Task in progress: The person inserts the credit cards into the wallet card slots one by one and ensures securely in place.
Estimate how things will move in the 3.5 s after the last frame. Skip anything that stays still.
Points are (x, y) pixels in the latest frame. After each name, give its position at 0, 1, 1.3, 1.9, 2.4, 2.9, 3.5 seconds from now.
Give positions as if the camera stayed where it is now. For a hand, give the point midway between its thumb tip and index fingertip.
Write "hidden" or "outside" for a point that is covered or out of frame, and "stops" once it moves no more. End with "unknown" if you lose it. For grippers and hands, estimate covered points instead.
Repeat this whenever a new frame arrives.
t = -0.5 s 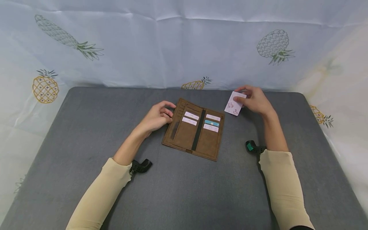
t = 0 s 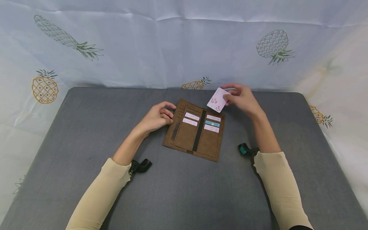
pale pink floral card: (219, 100) (198, 104) (196, 105) (195, 111) stops
right hand: (223, 91) (203, 98) (199, 103) (196, 111) (196, 113) (197, 114) (198, 111)

